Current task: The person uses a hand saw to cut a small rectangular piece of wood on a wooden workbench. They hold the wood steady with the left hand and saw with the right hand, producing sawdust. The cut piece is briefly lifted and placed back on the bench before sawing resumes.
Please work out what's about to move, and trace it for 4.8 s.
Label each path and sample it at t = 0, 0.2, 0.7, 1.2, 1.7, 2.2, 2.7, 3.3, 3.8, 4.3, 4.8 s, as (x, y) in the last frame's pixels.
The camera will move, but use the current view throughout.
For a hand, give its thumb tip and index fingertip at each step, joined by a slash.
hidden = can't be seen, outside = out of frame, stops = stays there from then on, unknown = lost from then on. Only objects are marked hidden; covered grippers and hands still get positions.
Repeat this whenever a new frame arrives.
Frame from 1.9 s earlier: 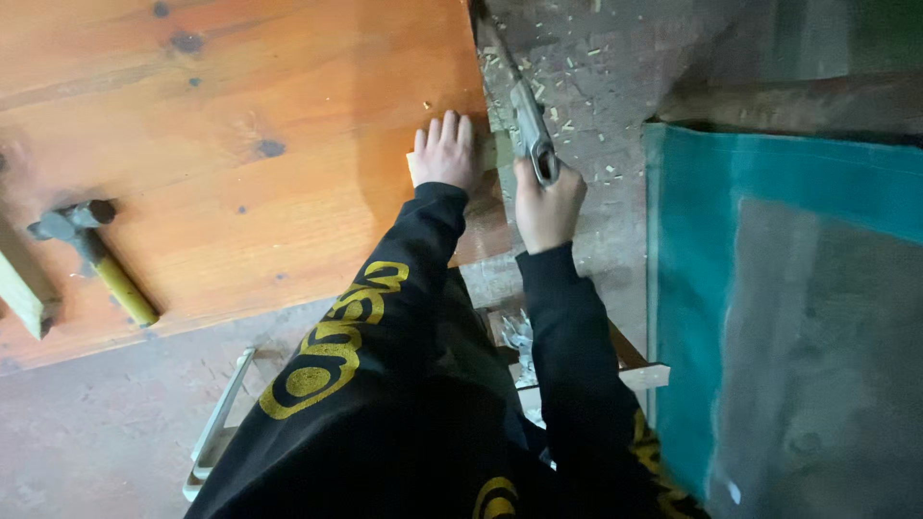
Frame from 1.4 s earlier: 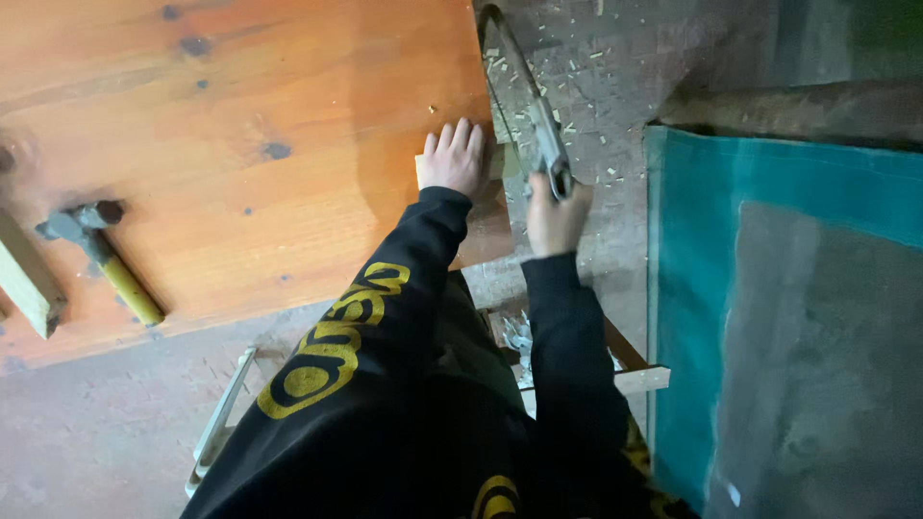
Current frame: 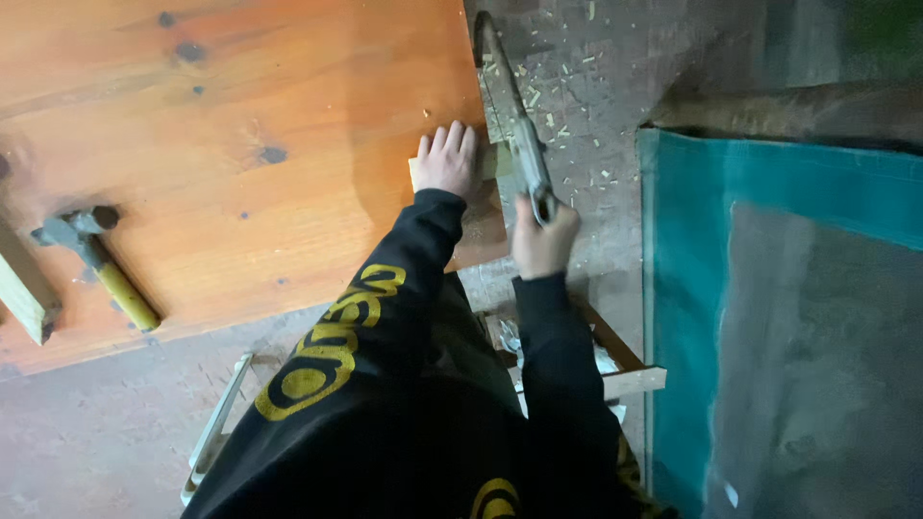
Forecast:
hacksaw with grey metal handle: (522, 127) (504, 80) (523, 122) (554, 178) (519, 116) (503, 89) (516, 105) (521, 105) (532, 132) (518, 96) (529, 131)
right hand: (519, 198)/(518, 212) (502, 142)/(509, 143) (526, 195)/(525, 216) (557, 255)/(551, 291) (527, 184)/(518, 202) (503, 151)/(508, 167) (522, 166)/(519, 173) (529, 165)/(522, 173) (532, 200)/(529, 222) (521, 152)/(516, 168) (535, 199)/(530, 225)

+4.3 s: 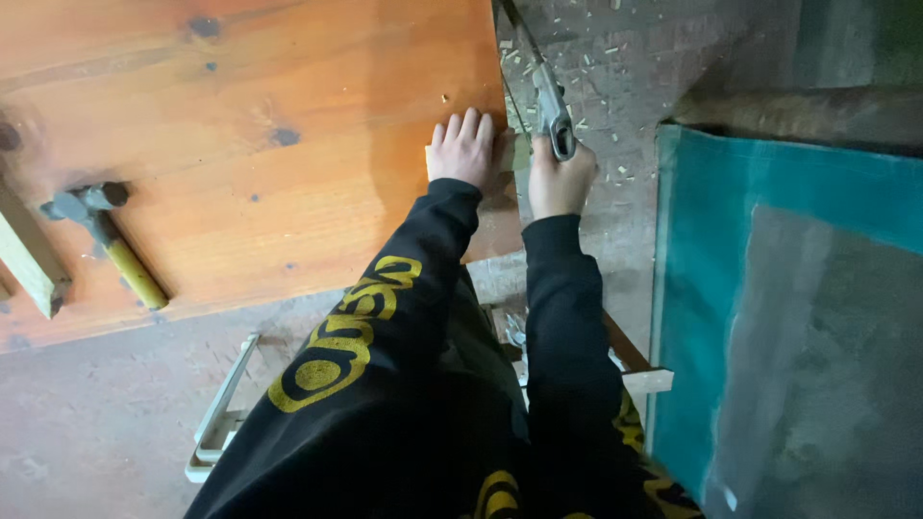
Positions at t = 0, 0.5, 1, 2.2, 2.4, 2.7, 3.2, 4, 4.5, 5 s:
hacksaw with grey metal handle: (542, 81) (553, 118) (545, 93) (581, 107) (586, 120) (556, 110) (562, 113) (564, 104) (544, 64) (544, 75)
left hand: (491, 133)/(486, 119) (484, 132)/(482, 118) (487, 130)/(484, 122) (482, 132)/(479, 120) (486, 129)/(479, 118) (482, 128)/(479, 117) (482, 132)/(478, 118) (488, 136)/(485, 124) (499, 123)/(484, 129) (507, 166)/(495, 119)
right hand: (542, 141)/(536, 157) (555, 191)/(548, 219) (539, 161)/(533, 164) (580, 116)/(593, 139) (587, 140)/(592, 175) (553, 172)/(552, 201) (573, 173)/(561, 197) (565, 125)/(559, 148) outside/(562, 22) (547, 30)/(564, 98)

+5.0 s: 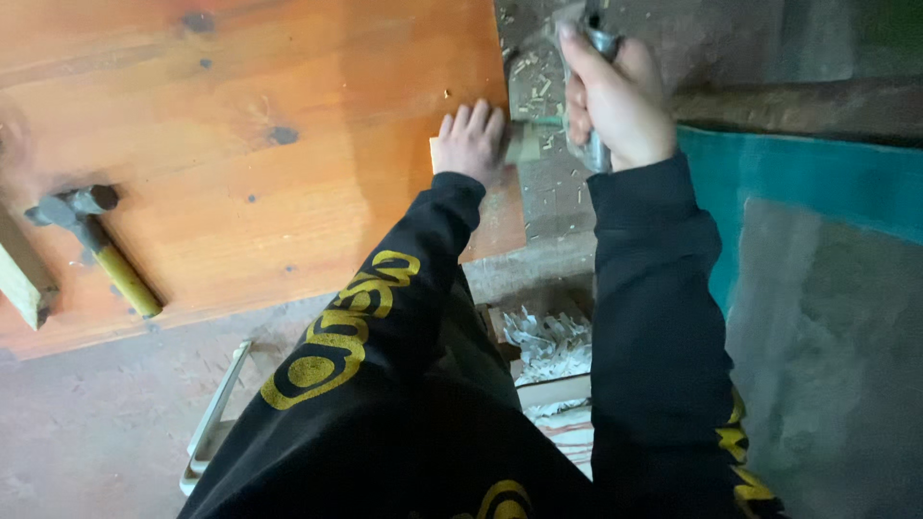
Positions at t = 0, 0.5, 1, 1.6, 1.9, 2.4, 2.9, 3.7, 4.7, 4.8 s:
hacksaw with grey metal handle: (558, 69) (566, 66) (564, 68) (579, 79) (592, 97) (568, 82) (591, 78) (580, 75) (605, 41) (628, 3)
small rectangular wood piece: (483, 150) (480, 147) (480, 151) (485, 151) (484, 151) (485, 154) (489, 151) (485, 157) (507, 166) (506, 163)
left hand: (508, 165)/(496, 118) (502, 123)/(488, 126) (505, 127)/(492, 127) (515, 126)/(498, 131) (509, 129)/(494, 131) (504, 133)/(495, 133) (511, 134)/(499, 131) (506, 139)/(495, 135) (520, 177)/(509, 149) (522, 175)/(508, 144)
right hand: (561, 24)/(578, 92) outside/(597, 37) outside/(567, 28) (622, 15)/(600, 33) (671, 19)/(656, 33) (564, 47)/(567, 84) (604, 16)/(601, 52) (587, 27)/(587, 81) outside outside

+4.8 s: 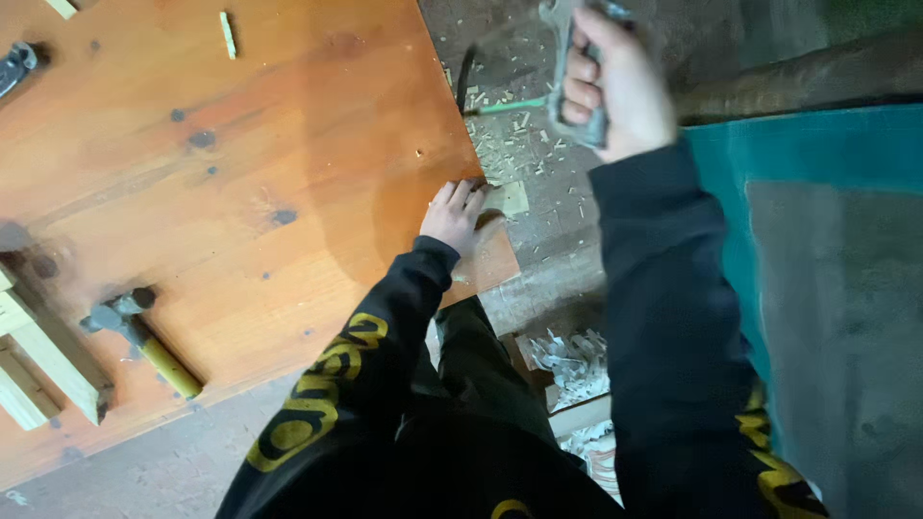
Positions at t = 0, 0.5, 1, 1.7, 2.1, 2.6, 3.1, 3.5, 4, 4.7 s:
hacksaw with grey metal handle: (539, 65) (575, 171) (546, 195) (544, 198) (550, 200) (515, 145) (510, 132) (548, 181) (519, 157) (502, 132)
small rectangular wood piece: (487, 203) (467, 186) (468, 189) (466, 189) stops
left hand: (504, 212)/(486, 187) (483, 204)/(474, 188) (478, 204)/(472, 192) stops
right hand: (577, 8)/(582, 47) (581, 220)/(587, 249) (549, 265)/(565, 313) (547, 269)/(560, 314) (557, 266)/(565, 294) (525, 189)/(527, 221) (519, 181)/(524, 211) (554, 243)/(558, 282) (523, 213)/(528, 242) (512, 181)/(515, 200)

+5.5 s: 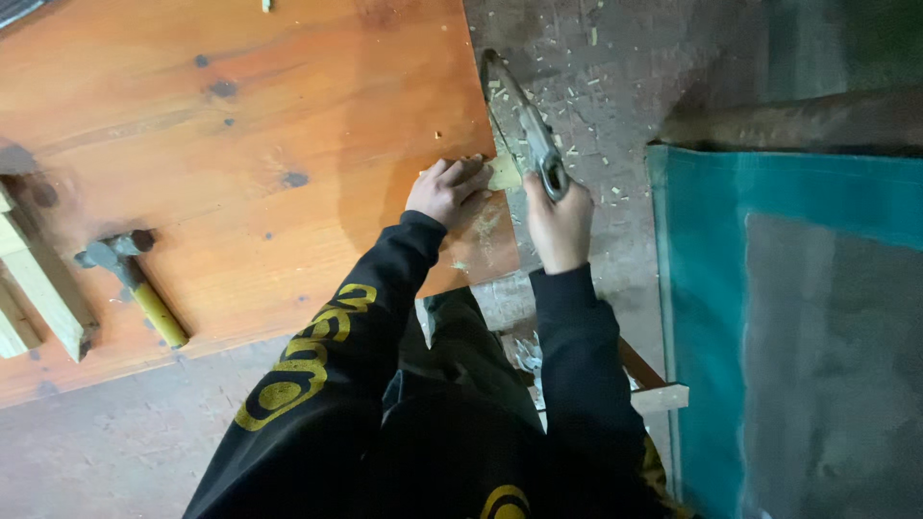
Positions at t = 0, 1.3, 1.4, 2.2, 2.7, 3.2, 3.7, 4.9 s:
hacksaw with grey metal handle: (529, 124) (544, 136) (554, 142) (571, 150) (599, 164) (555, 153) (551, 144) (523, 108)
left hand: (486, 191)/(485, 181) (481, 168)/(479, 152) (481, 163)/(478, 156) (480, 158)/(476, 146) (480, 154)/(473, 149) (481, 161)/(478, 151) stops
right hand: (532, 180)/(533, 205) (547, 197)/(547, 226) (556, 203)/(558, 234) (576, 201)/(582, 235) (607, 190)/(618, 226) (551, 223)/(567, 227) (555, 202)/(557, 235) (522, 170)/(527, 181)

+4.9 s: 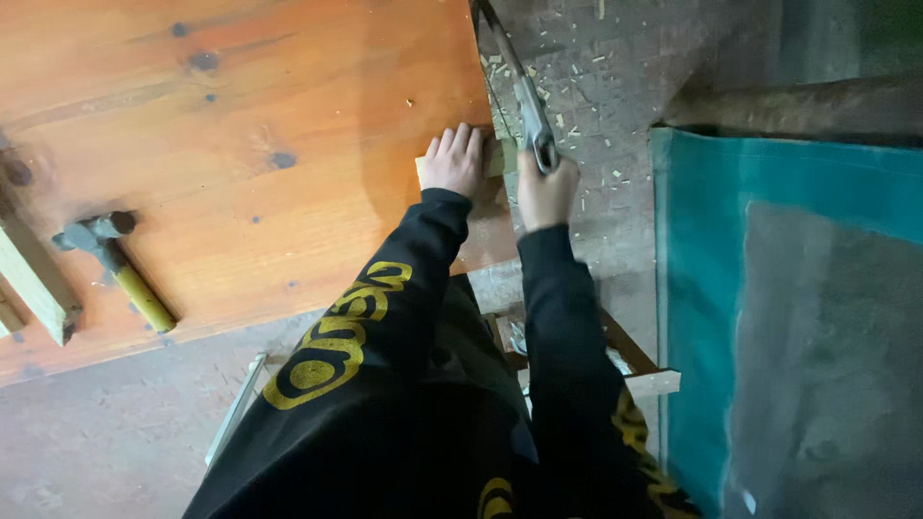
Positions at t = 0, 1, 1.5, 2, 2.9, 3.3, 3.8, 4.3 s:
hacksaw with grey metal handle: (524, 91) (529, 94) (518, 94) (525, 105) (548, 143) (532, 119) (529, 112) (519, 93)
right hand: (521, 157)/(525, 169) (534, 154)/(533, 176) (521, 157)/(519, 176) (517, 174)/(525, 180) (549, 222)/(547, 249) (529, 198)/(527, 209) (533, 185)/(534, 209) (520, 161)/(518, 178)

